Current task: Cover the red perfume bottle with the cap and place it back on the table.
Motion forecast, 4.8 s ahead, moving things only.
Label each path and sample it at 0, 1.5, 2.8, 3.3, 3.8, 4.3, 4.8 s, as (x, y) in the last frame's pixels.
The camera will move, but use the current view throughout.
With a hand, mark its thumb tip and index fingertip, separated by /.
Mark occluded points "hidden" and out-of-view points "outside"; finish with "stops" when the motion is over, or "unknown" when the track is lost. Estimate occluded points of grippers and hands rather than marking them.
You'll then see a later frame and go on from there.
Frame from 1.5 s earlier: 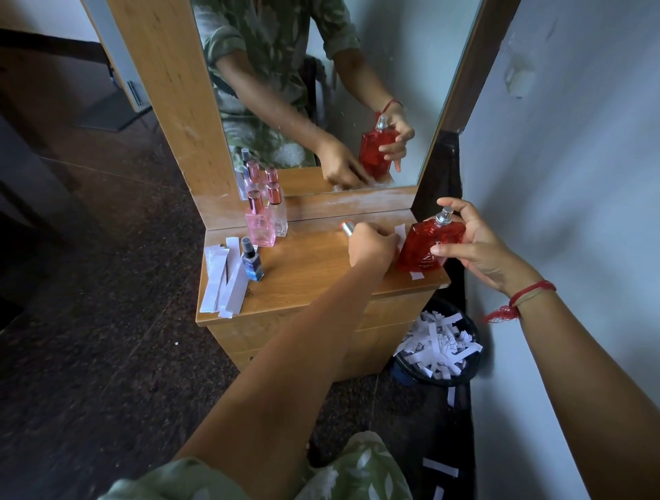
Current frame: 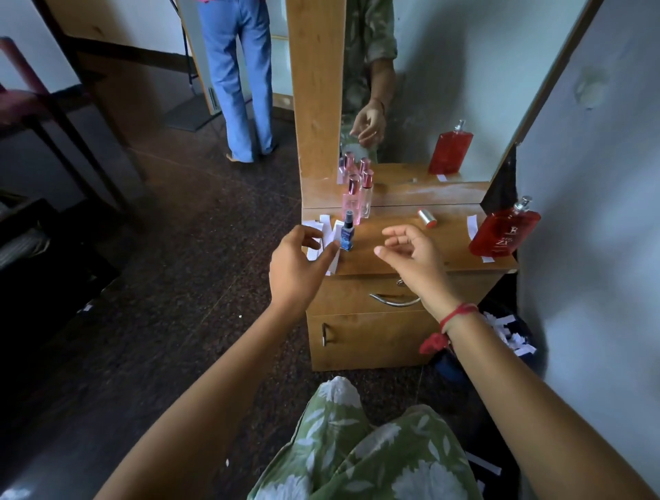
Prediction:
silver cap with red top: (427, 218) (513, 213) (531, 198) stops
left hand: (337, 239)/(323, 236) (439, 225)/(427, 207) (510, 225)/(501, 206) stops
right hand: (376, 248)/(381, 235) (508, 221)/(517, 208) (534, 202)/(528, 183) (534, 202)/(520, 187) (531, 200)/(517, 188) (518, 202)/(523, 192) (514, 196)/(538, 201)

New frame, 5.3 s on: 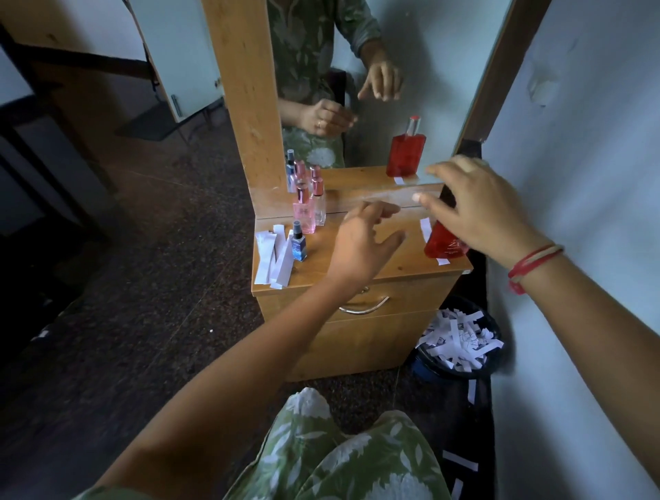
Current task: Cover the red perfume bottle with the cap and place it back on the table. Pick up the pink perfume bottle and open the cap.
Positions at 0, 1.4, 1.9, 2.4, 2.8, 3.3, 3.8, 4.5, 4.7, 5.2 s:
pink perfume bottle: (304, 215) (304, 215) (304, 215) (293, 209) (300, 208) (297, 214) (297, 215) (289, 207) (280, 186) (326, 185)
metallic pink cap: (302, 193) (302, 193) (297, 188) (292, 183) (291, 178) (290, 179) (294, 188) (279, 187) (268, 161) (319, 145)
left hand: (404, 232)/(396, 211) (317, 238)/(286, 210) (311, 191)/(302, 183) (294, 186)/(289, 179) (303, 179)/(293, 172) (299, 180)/(293, 178) (306, 193)/(297, 183) (289, 204)/(282, 200) (278, 182)/(266, 181) (333, 182)/(320, 170)
right hand: (417, 189)/(427, 164) (312, 212)/(327, 185) (316, 216)/(338, 190) (339, 222)/(357, 192) (311, 222)/(322, 204) (301, 209)/(303, 200) (305, 213)/(306, 209) (318, 204)/(315, 207) (320, 185)/(318, 188) (307, 200)/(334, 131)

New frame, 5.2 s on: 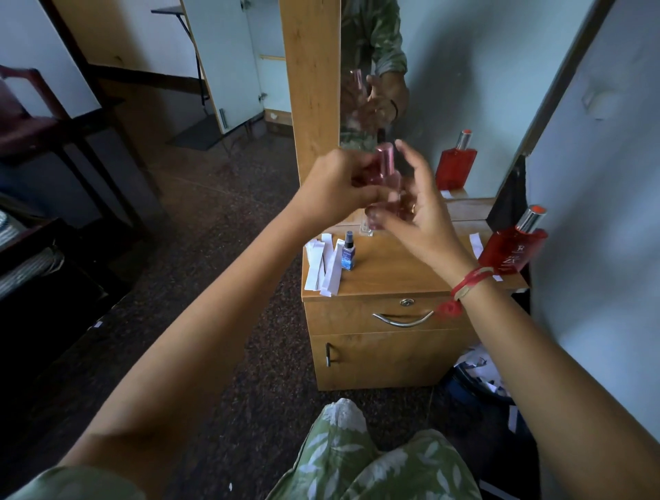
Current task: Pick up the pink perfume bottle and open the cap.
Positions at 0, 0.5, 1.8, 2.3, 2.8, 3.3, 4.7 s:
pink perfume bottle: (386, 198) (416, 268) (418, 295) (370, 293) (336, 305) (339, 302) (449, 288)
metallic pink cap: (385, 160) (424, 233) (421, 262) (369, 270) (327, 289) (330, 286) (423, 254)
white paper strip: hidden hidden hidden hidden (313, 261) (289, 225) (402, 236)
left hand: (396, 195)/(382, 183) (372, 227)/(360, 201) (330, 263)/(322, 256) (319, 255)/(308, 246) (316, 264)/(308, 254) (291, 225)/(271, 216) (428, 249)/(428, 264)
right hand: (368, 212)/(398, 146) (395, 268)/(417, 214) (398, 274)/(414, 241) (347, 291)/(359, 254) (321, 311)/(317, 279) (324, 306)/(318, 278) (423, 272)/(441, 253)

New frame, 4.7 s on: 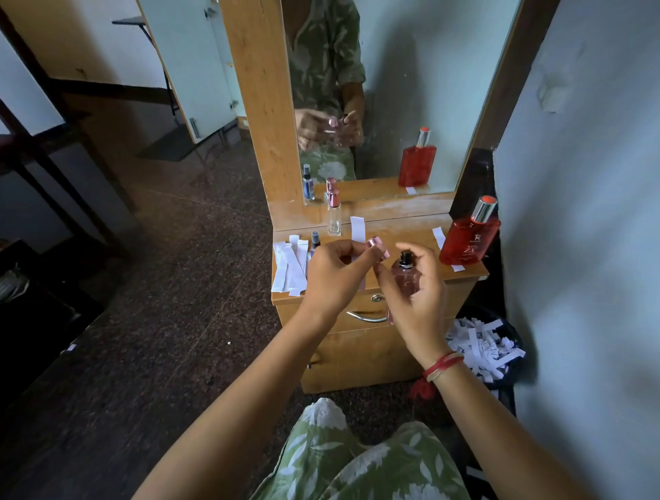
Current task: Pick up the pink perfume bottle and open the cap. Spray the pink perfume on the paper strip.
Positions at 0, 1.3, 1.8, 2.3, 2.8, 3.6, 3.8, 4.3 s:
pink perfume bottle: (405, 279) (367, 240) (374, 237) (410, 279) (415, 302) (424, 292) (432, 285) (420, 281)
metallic pink cap: (378, 248) hidden (365, 252) stops
white paper strip: (358, 232) (324, 262) (319, 267) (332, 252) (356, 241) (378, 268) (375, 264) (384, 257)
left hand: (382, 243)/(385, 257) (340, 283)/(340, 289) (335, 287)/(335, 292) (338, 275)/(354, 273) (365, 262)/(381, 266) (365, 267)/(371, 288) (362, 264)/(369, 284) (375, 259)/(380, 277)
right hand: (380, 266)/(396, 246) (367, 246)/(362, 235) (358, 261)/(369, 235) (399, 237)/(399, 216) (416, 249)/(396, 247) (422, 255)/(413, 259) (420, 249)/(413, 248) (399, 274)/(402, 244)

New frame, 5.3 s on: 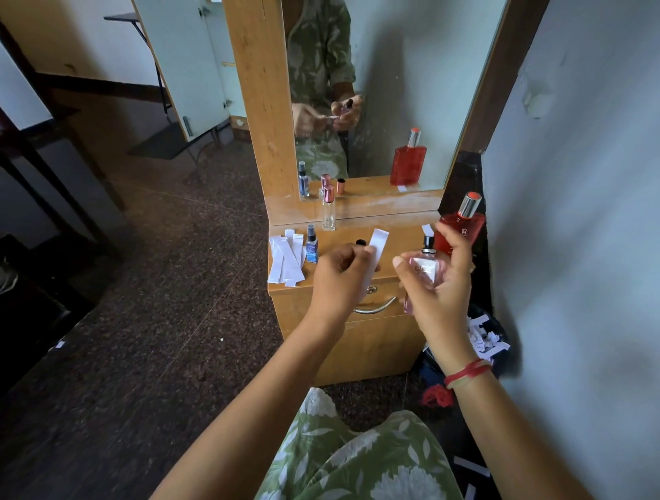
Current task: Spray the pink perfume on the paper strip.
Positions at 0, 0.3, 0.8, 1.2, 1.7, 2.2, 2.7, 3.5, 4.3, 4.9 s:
pink perfume bottle: (425, 272) (421, 279) (438, 275) (444, 269) (453, 254) (426, 243) (410, 245) stops
white paper strip: (376, 248) (401, 244) (404, 250) (412, 254) (412, 247) (402, 249) (396, 239) stops
left hand: (369, 247)/(373, 270) (393, 245)/(402, 259) (403, 247)/(408, 255) (411, 245)/(400, 244) (404, 245)/(400, 238) (393, 245)/(393, 239) (384, 240)/(387, 241) (390, 247)/(388, 241) (382, 250)/(386, 246) (391, 261)/(390, 264)
right hand: (396, 258)/(433, 226) (398, 269)/(431, 237) (412, 260)/(438, 236) (420, 263)/(443, 240) (438, 246)/(453, 223) (417, 244)/(422, 219) (406, 245)/(414, 210) (414, 249)/(419, 206) (415, 253)/(430, 206) (413, 251)/(428, 210)

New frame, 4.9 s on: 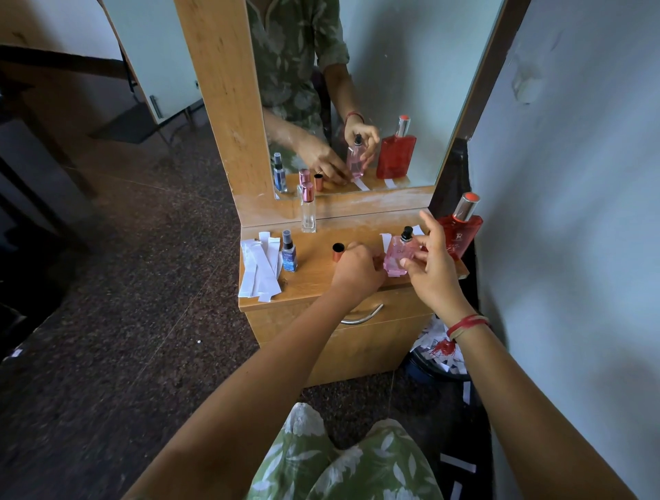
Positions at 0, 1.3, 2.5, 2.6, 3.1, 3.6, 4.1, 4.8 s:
pink perfume bottle: (401, 255) (413, 251) (408, 241) (401, 239) (390, 237) (393, 238) (428, 243) (411, 262)
white paper strip: (387, 245) (389, 257) (388, 275) (390, 270) (391, 274) (391, 271) (397, 257) (385, 266)
left hand: (379, 268)/(377, 271) (388, 274)/(388, 260) (393, 265)/(384, 257) (391, 266)/(381, 267) (375, 275)/(378, 275) (385, 267)/(380, 276) (382, 262)/(388, 253) (366, 253)/(392, 263)
right hand: (403, 259)/(420, 212) (416, 257)/(436, 205) (410, 246)/(431, 202) (405, 244)/(422, 202) (397, 243)/(408, 200) (399, 244)/(412, 199) (430, 250)/(460, 204) (413, 269)/(437, 221)

